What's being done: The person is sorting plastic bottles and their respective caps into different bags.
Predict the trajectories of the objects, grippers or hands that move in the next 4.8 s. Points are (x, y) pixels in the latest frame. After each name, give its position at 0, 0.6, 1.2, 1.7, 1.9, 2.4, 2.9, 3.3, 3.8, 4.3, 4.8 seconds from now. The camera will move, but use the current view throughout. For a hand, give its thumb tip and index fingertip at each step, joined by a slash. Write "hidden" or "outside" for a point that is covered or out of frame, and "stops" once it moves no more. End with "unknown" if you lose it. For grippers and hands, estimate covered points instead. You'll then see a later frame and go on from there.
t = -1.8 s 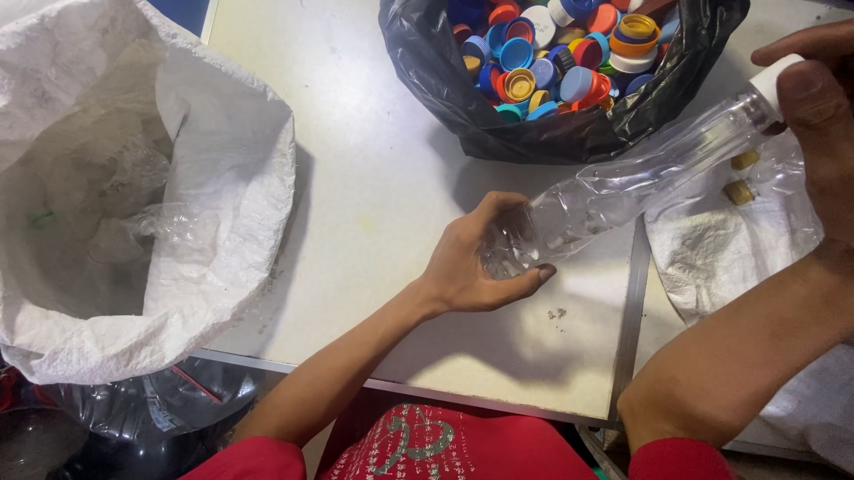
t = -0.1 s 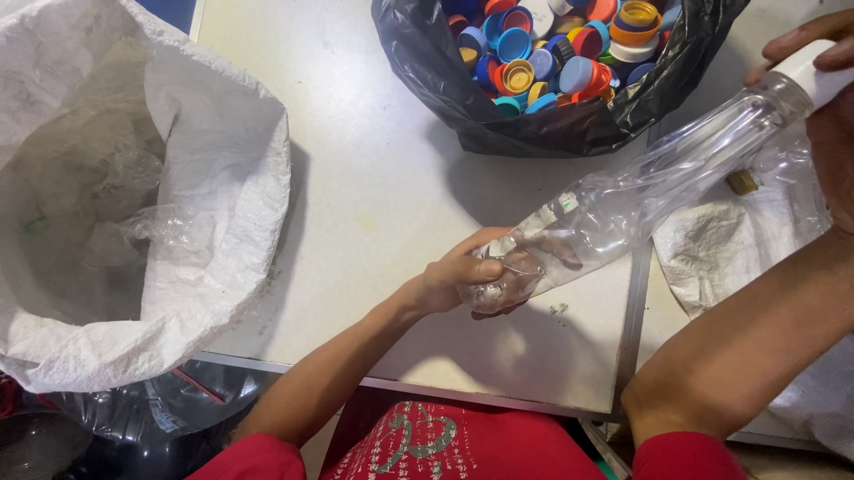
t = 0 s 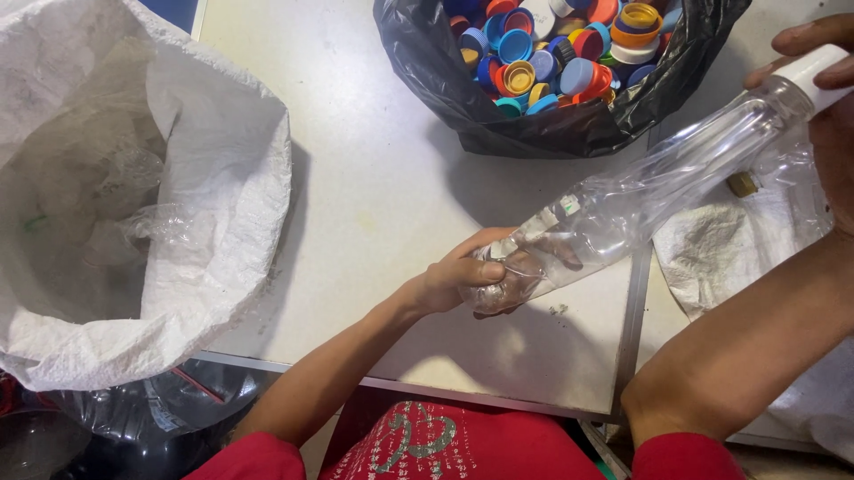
clear plastic bottle: (627, 204) (626, 220) (616, 219) (618, 224) (612, 215) (617, 214) (605, 197) (578, 178) (588, 175) (631, 221) (598, 184)
white bottle cap: (815, 77) (791, 111) (826, 122) (842, 127) (848, 118) outside outside outside outside outside outside
left hand: (498, 269)/(560, 254) (502, 279)/(558, 262) (462, 235)/(538, 248) (477, 251)/(548, 269) (479, 246)/(558, 275) (473, 246)/(557, 275) (461, 239)/(546, 276) (451, 230)/(542, 258) (446, 229)/(543, 257) (465, 256)/(554, 278) (482, 271)/(548, 244)
right hand: (843, 86)/(789, 84) (835, 79)/(769, 72) (798, 128)/(795, 99) (838, 100)/(774, 81) (811, 95)/(774, 105) (792, 133)/(799, 76) (802, 114)/outside (760, 37)/outside outside outside outside

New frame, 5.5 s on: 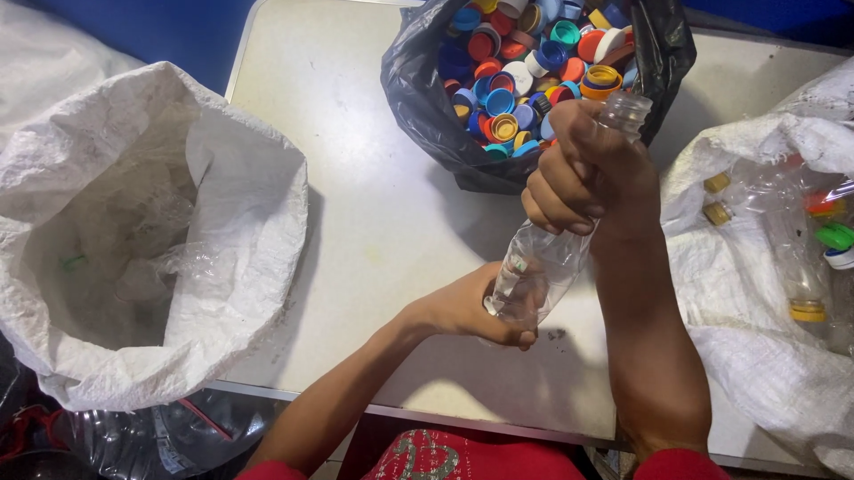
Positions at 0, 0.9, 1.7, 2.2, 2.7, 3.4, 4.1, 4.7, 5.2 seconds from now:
clear plastic bottle: (560, 224) (578, 200) (566, 262) (557, 253) (603, 247) (606, 229) (601, 220) (603, 209) (578, 195)
left hand: (525, 344)/(534, 313) (513, 260)/(483, 205) (501, 360)/(510, 330) (500, 374)/(511, 351) (531, 374)/(543, 338) (537, 334)/(542, 288) (543, 313)/(535, 256) (545, 310)/(526, 266) (539, 273)/(506, 214)
right hand: (589, 118)/(589, 165) (621, 103)/(603, 148) (599, 220)/(605, 248) (586, 177)/(582, 206) (646, 198)/(661, 246) (636, 150)/(649, 218) (624, 156)/(639, 198) (636, 128)/(626, 197) (643, 225)/(622, 224)

